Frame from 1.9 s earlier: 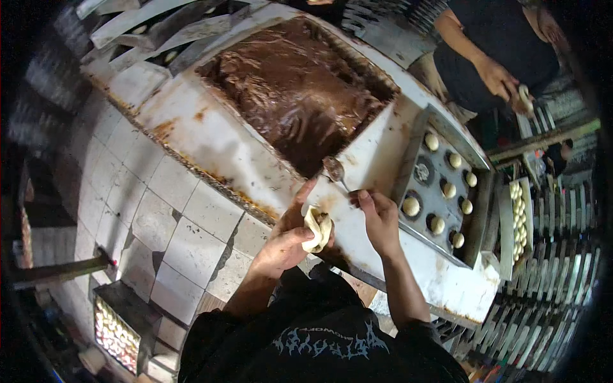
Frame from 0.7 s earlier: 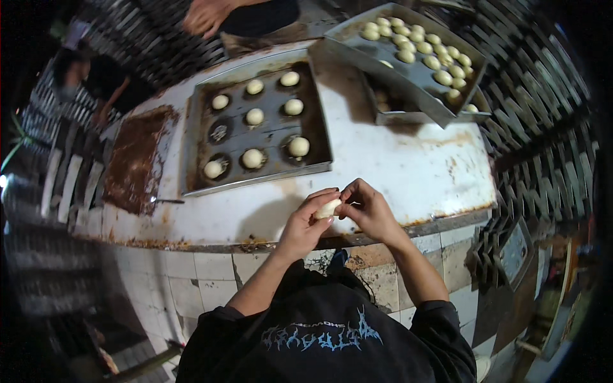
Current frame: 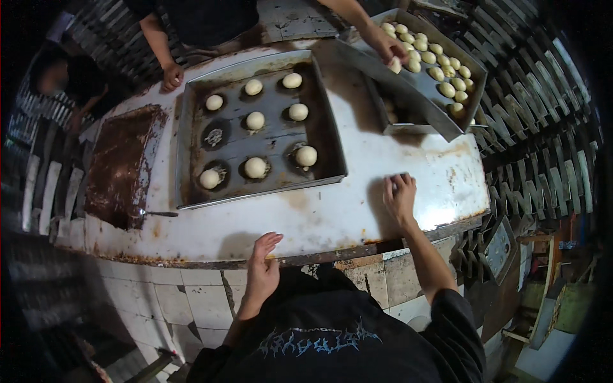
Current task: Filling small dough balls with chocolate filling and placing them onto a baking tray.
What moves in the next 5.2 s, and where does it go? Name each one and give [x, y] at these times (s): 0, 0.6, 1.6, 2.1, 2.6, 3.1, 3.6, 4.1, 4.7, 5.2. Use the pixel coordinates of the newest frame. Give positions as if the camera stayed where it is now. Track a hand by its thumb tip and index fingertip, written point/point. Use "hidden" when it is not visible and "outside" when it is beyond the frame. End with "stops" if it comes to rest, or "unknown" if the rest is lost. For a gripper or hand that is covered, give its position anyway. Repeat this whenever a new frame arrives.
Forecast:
square metal baking tray: hidden hidden [499, 252] [503, 255] [503, 256] [300, 210] [243, 122] [235, 122] [246, 118] [246, 118]
dough ball: hidden hidden hidden hidden hidden hidden [411, 168] [324, 168] [246, 170] [252, 180]
left hand: [272, 258]/[273, 231] [276, 260]/[289, 245] [464, 253]/[458, 251] [468, 249]/[466, 251] [398, 311]/[402, 296] [298, 305]/[281, 290] [248, 216]/[239, 206] [232, 224]/[229, 217] [247, 179]/[247, 155] [252, 184]/[258, 170]
right hand: [385, 182]/[386, 182] [343, 264]/[338, 258] [387, 304]/[389, 310] [379, 304]/[376, 307] [393, 309]/[393, 308] [446, 250]/[445, 248] [411, 178]/[405, 146] [258, 189]/[242, 167] [334, 226]/[332, 216] [457, 101]/[459, 101]

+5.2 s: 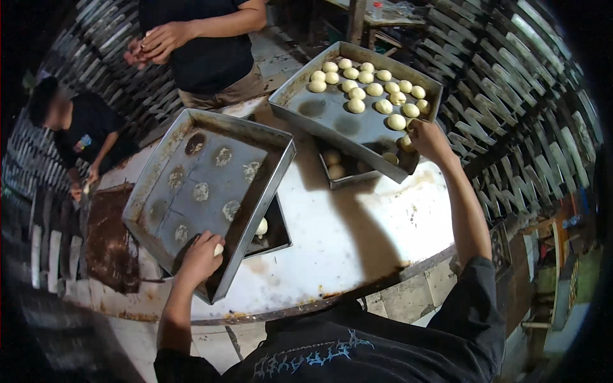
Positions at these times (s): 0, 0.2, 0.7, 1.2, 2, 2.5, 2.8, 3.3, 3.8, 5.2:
metal spoon: [151, 281] [151, 281] [151, 281] [151, 281] [136, 290] [126, 296] [145, 272] [142, 278] stops
dough ball: [406, 143] [414, 132] [289, 228] [153, 321] [134, 322] [108, 307] [112, 310] [136, 314] [234, 306] hidden
left hand: [217, 253]/[220, 241] [221, 250]/[219, 223] [202, 319]/[216, 295] [158, 323]/[157, 311] [138, 323]/[136, 313] [112, 316]/[110, 298] [118, 320]/[117, 303] [145, 318]/[143, 295] [234, 304]/[236, 283] [245, 326]/[238, 300]
right hand: [410, 134]/[414, 133] [407, 130]/[408, 128] [291, 250]/[288, 239] [141, 277]/[139, 265] [130, 265]/[133, 260] [128, 295]/[124, 294] [151, 272]/[148, 272] [125, 302]/[134, 299] [254, 317]/[242, 306] [341, 270]/[342, 256]

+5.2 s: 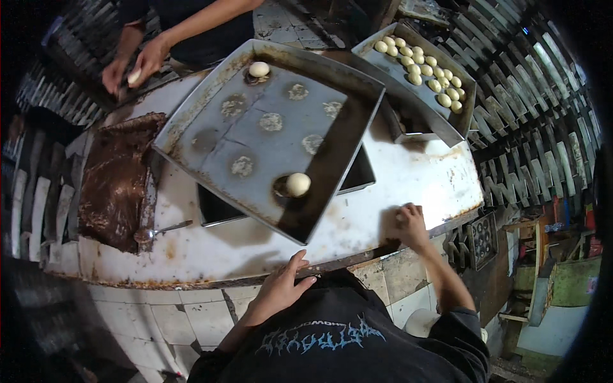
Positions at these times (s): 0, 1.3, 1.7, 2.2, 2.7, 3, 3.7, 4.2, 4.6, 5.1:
metal spoon: [163, 231] [163, 231] [163, 231] [157, 234] [129, 240] [135, 248] [157, 235] [167, 237] stops
dough ball: hidden [428, 126] [253, 302] [170, 278] [126, 278] [98, 264] [142, 288] [219, 278] [381, 218] hidden
left hand: [313, 278]/[302, 250] [344, 286]/[343, 252] [261, 304]/[254, 278] [184, 280]/[180, 265] [128, 279]/[133, 267] [102, 270]/[103, 255] [150, 290]/[150, 253] [225, 271]/[226, 247] [379, 211]/[371, 198] [369, 237]/[366, 214]
right hand: [396, 220]/[398, 207] [422, 120]/[427, 100] [260, 306]/[254, 300] [163, 241]/[160, 235] [126, 246]/[126, 242] [130, 254]/[125, 253] [148, 257]/[156, 257] [239, 278]/[228, 262] [384, 249]/[379, 234] [370, 215]/[369, 207]

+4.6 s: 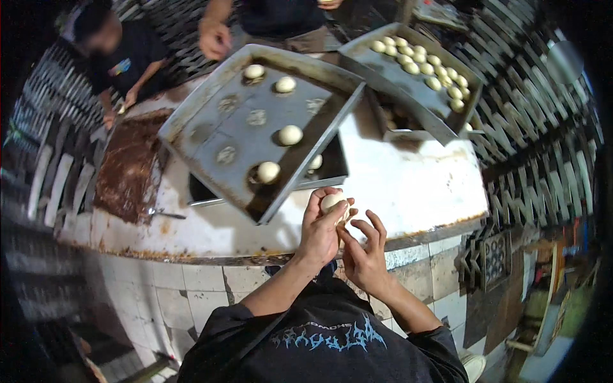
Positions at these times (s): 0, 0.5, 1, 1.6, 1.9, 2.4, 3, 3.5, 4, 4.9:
metal spoon: [164, 214] [164, 214] [164, 214] [164, 214] [164, 214] [164, 214] [164, 214] [147, 170] [131, 221] [165, 208]
dough ball: [334, 207] hidden hidden [318, 99] stops
dough ball: hidden hidden hidden hidden hidden [380, 149] [157, 275] [150, 256] [137, 243] [165, 254]
left hand: [340, 202]/[334, 189] [341, 233]/[339, 209] [278, 271]/[285, 252] [278, 275]/[280, 256] [303, 281]/[301, 260] [303, 249]/[320, 229] [163, 278]/[167, 260] [145, 270]/[147, 246] [129, 249]/[134, 238] [160, 248]/[166, 235]
right hand: [350, 245]/[341, 227] [352, 213]/[352, 205] [362, 220]/[365, 211] [319, 99]/[328, 92] [442, 81]/[443, 84] [381, 159]/[384, 154] [172, 215]/[170, 203] [150, 178]/[153, 175] [133, 225]/[133, 221] [166, 266]/[155, 258]

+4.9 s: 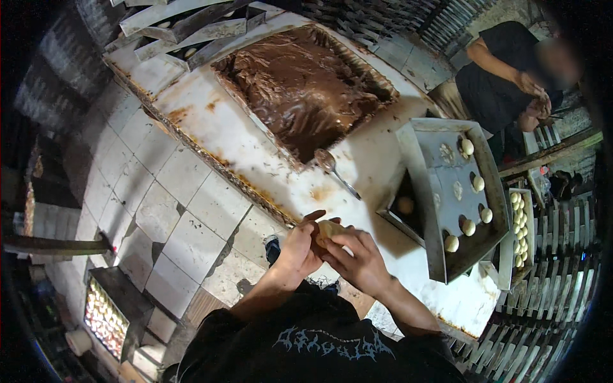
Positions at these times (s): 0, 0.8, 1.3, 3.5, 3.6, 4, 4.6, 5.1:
metal spoon: [336, 174] [336, 174] [336, 174] [336, 174] [336, 174] [336, 174] [311, 162] [290, 168]
dough ball: [327, 235] [450, 288] hidden [438, 198] stops
dough ball: hidden hidden hidden [521, 268] [517, 275] [371, 300] [312, 227] [258, 164]
left hand: [319, 221]/[331, 211] [449, 297]/[461, 281] [402, 305]/[405, 292] [514, 259]/[518, 255] [501, 270]/[507, 264] [370, 304]/[366, 280] [318, 244]/[315, 212] [245, 165]/[264, 158]
right hand: [331, 254]/[332, 241] [466, 288]/[465, 284] [452, 276]/[449, 278] [478, 350]/[479, 345] [493, 343]/[495, 337] [386, 295]/[385, 285] [320, 174]/[322, 172] [295, 176]/[295, 170]

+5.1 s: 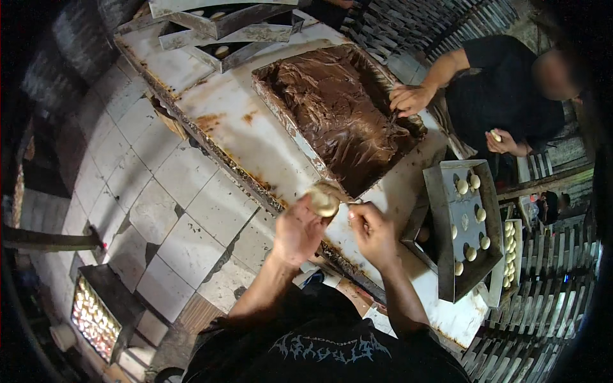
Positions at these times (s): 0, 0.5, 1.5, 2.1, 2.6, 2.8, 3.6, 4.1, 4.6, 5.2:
metal spoon: [345, 203] [374, 206] [370, 212] [370, 212] [370, 212] [370, 212] [370, 212] [370, 212] [377, 197] [351, 178]
dough ball: [323, 200] [342, 242] [458, 318] [466, 278] [468, 237] [468, 220] stops
dough ball: hidden hidden hidden hidden hidden hidden hidden [428, 328] [332, 294] [319, 264]
left hand: [303, 196]/[320, 190] [333, 246]/[334, 211] [449, 319]/[458, 307] [420, 320]/[421, 307] [412, 302]/[412, 288] [413, 306]/[414, 290] [428, 344]/[427, 330] [434, 325]/[433, 317] [335, 300]/[332, 277] [321, 267]/[328, 249]
right hand: [353, 213]/[354, 207] [380, 221]/[379, 213] [456, 320]/[460, 316] [446, 303]/[449, 301] [485, 235]/[487, 228] [462, 217]/[464, 209] [499, 260]/[501, 256] [427, 356]/[430, 351] [371, 206]/[383, 197] [366, 180]/[368, 178]

